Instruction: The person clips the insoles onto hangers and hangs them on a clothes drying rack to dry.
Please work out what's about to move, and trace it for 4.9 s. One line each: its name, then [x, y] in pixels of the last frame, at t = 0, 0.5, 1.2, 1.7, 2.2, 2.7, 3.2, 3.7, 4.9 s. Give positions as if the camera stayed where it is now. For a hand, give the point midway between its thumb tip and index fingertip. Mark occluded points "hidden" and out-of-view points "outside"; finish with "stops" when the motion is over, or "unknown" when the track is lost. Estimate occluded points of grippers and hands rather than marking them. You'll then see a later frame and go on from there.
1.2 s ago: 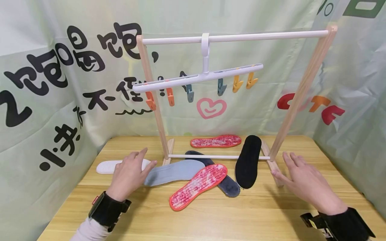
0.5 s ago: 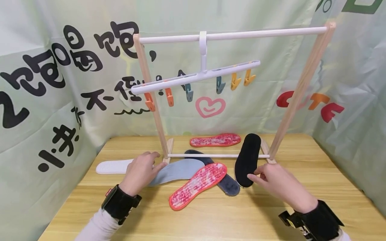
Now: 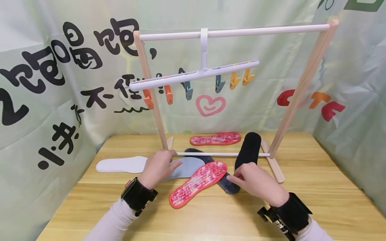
left hand: [182, 162] [196, 166] [201, 176] [202, 177] [202, 178] [202, 177] [201, 176] stops
right hand: [237, 184] [231, 188] [229, 189] [227, 188] [224, 187] [223, 188] [222, 186] [221, 183] [220, 178]

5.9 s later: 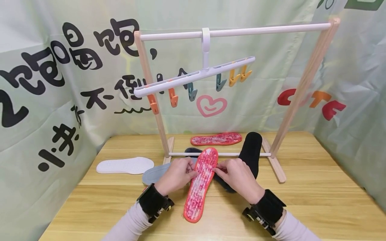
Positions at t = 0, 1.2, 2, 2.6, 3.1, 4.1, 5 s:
red patterned insole: [201, 185] [195, 182] [185, 173] [176, 163] [167, 157] [161, 153] [159, 152]
left hand: [199, 173] [193, 173] [182, 167] [172, 159] [163, 155] [156, 150] [154, 150]
right hand: [218, 172] [210, 167] [202, 159] [186, 128] [170, 118] [152, 98] [147, 97]

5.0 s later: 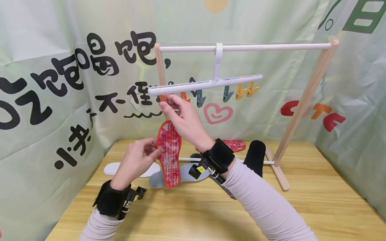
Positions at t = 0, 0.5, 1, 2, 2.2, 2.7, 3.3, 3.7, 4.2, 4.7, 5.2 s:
red patterned insole: [170, 154] [169, 153] [169, 152] [169, 147] [169, 146] [169, 144] [169, 143] [168, 143] [169, 143] stops
left hand: [165, 152] [165, 150] [165, 150] [164, 145] [164, 145] [164, 142] [164, 141] [163, 141] [164, 143] stops
right hand: [164, 102] [165, 100] [164, 100] [165, 100] [165, 101] [165, 101] [165, 102] [166, 102] [168, 103] [171, 108] [176, 112]

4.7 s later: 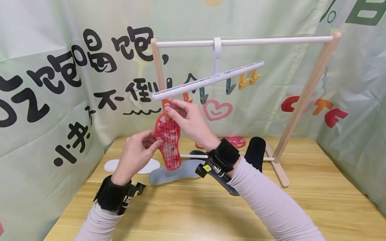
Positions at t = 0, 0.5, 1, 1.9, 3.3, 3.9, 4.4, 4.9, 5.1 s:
red patterned insole: [169, 141] [170, 141] [174, 140] [179, 140] [186, 136] stops
left hand: [164, 141] [166, 140] [167, 141] [168, 142] [179, 161] [193, 161] [200, 158] stops
right hand: [169, 105] [174, 109] [183, 116] [194, 136] [207, 149] [210, 156] [213, 167] [213, 175] [213, 178]

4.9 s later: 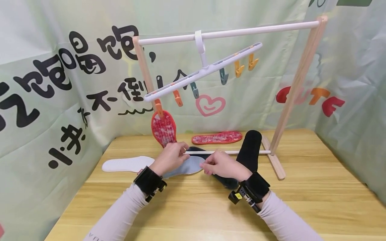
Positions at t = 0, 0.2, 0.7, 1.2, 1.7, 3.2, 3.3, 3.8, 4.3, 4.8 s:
light gray-blue insole: [178, 169] [178, 169] [178, 169] [178, 169] [180, 169] [181, 173] [181, 174] [182, 178] [183, 180] [186, 180]
left hand: [192, 154] [192, 155] [192, 157] [191, 159] stops
right hand: [206, 171] [206, 173] [204, 177] [203, 180] [203, 180] [205, 177] [205, 176] [208, 173] [209, 170] [211, 168]

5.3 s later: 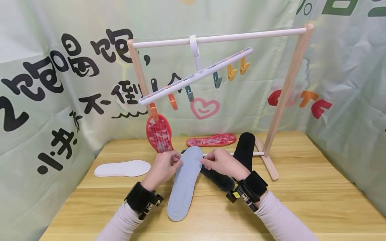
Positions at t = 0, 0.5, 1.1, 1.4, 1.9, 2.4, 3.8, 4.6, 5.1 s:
light gray-blue insole: [185, 183] [189, 181] [192, 180] [193, 178] [194, 176] [194, 174] [189, 165] [187, 161] [186, 156]
left hand: [185, 162] [185, 161] [185, 163] [185, 163] [185, 163] [184, 162] [180, 155] [178, 152] [177, 148]
right hand: [206, 166] [207, 162] [204, 158] [203, 156] [203, 154] [203, 152] [198, 141] [189, 122] [178, 104]

